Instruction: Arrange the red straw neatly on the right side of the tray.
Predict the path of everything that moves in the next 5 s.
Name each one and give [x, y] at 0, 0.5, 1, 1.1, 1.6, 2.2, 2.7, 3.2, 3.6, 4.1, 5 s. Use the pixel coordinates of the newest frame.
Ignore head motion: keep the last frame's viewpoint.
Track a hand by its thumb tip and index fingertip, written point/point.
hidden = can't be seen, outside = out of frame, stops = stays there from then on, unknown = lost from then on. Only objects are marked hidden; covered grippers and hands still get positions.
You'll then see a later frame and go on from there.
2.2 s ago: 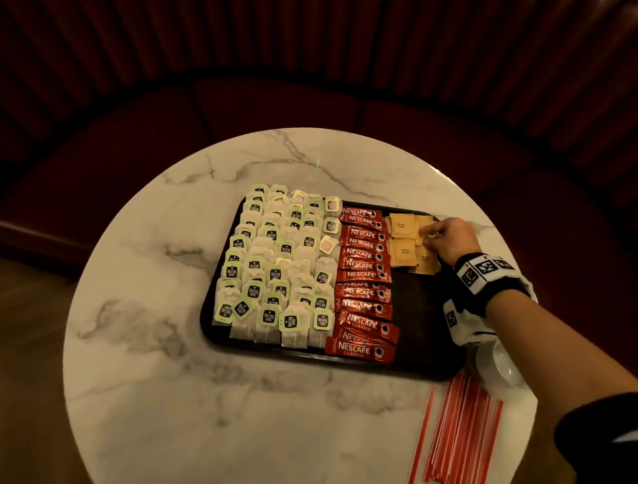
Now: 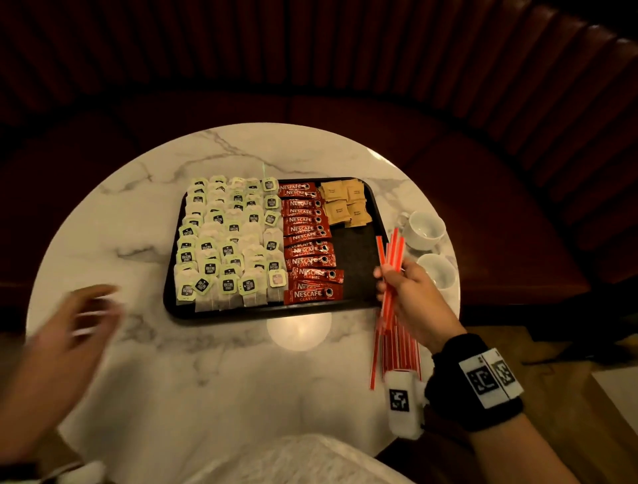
bunch of red straws: hidden [345, 234] [329, 238] [318, 258] [354, 270] hidden hidden hidden hidden [370, 262] [370, 262]

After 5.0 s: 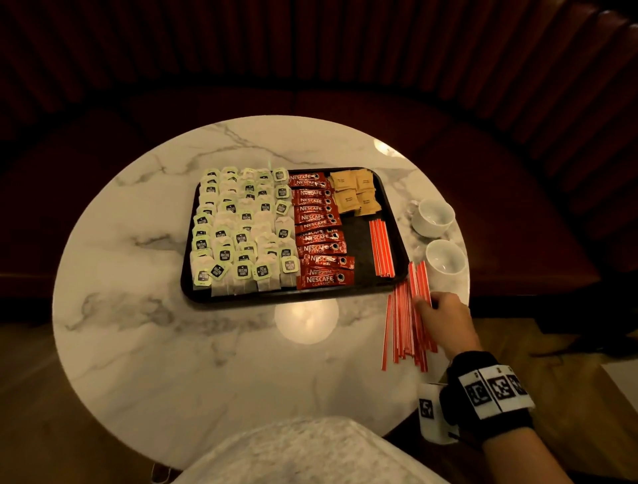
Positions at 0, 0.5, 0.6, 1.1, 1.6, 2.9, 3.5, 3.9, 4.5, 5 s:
bunch of red straws: hidden hidden [362, 225] [314, 227] [314, 233] hidden hidden hidden hidden hidden

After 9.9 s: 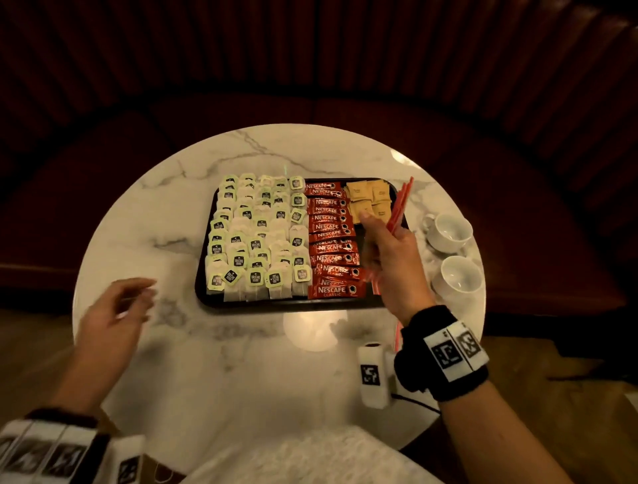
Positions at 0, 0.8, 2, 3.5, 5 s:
bunch of red straws: hidden [336, 239] hidden [372, 262] hidden

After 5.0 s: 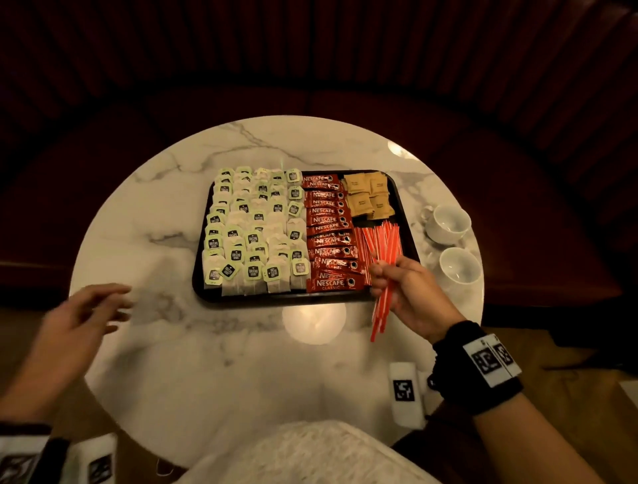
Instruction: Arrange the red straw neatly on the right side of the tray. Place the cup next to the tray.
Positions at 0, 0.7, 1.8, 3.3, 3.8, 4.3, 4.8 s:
black serving tray: [303, 234] [303, 234] [303, 234] [303, 234] [303, 234] [276, 223] [272, 224]
bunch of red straws: hidden [336, 228] hidden [392, 252] hidden hidden hidden

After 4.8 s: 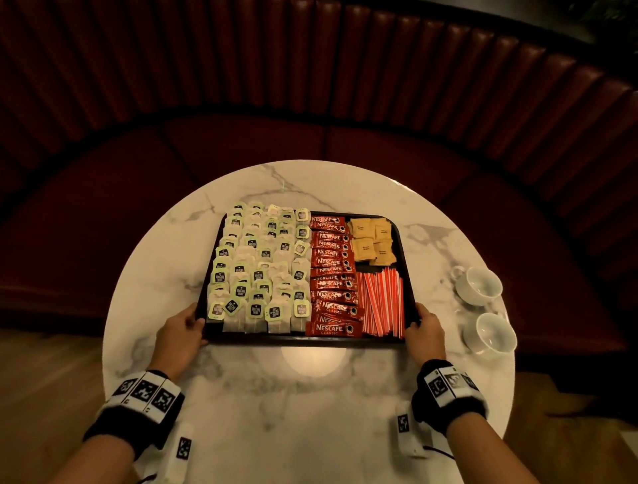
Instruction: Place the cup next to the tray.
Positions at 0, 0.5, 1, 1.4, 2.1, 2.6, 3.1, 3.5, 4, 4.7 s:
small white cup: [480, 285] [480, 285] [481, 285] [466, 267] [433, 239] stops
small white cup: [491, 335] [491, 335] [491, 335] [491, 335] [491, 335] [491, 335] [491, 335] [495, 332] [456, 290] [448, 291]
left hand: [199, 321]/[204, 303] [376, 269]/[388, 267] [481, 302]/[483, 283] [464, 284]/[465, 260] [432, 249]/[435, 231] [426, 239]/[415, 225] [476, 304]/[479, 300] [482, 329]/[487, 320] [443, 297]/[446, 282] [437, 299]/[436, 283]
right hand: [414, 327]/[411, 307] [487, 266]/[476, 263] [491, 283]/[478, 273] [478, 272]/[467, 260] [444, 252]/[436, 241] [452, 236]/[454, 233] [508, 307]/[516, 304] [499, 326]/[488, 321] [458, 282]/[454, 281] [450, 281]/[444, 280]

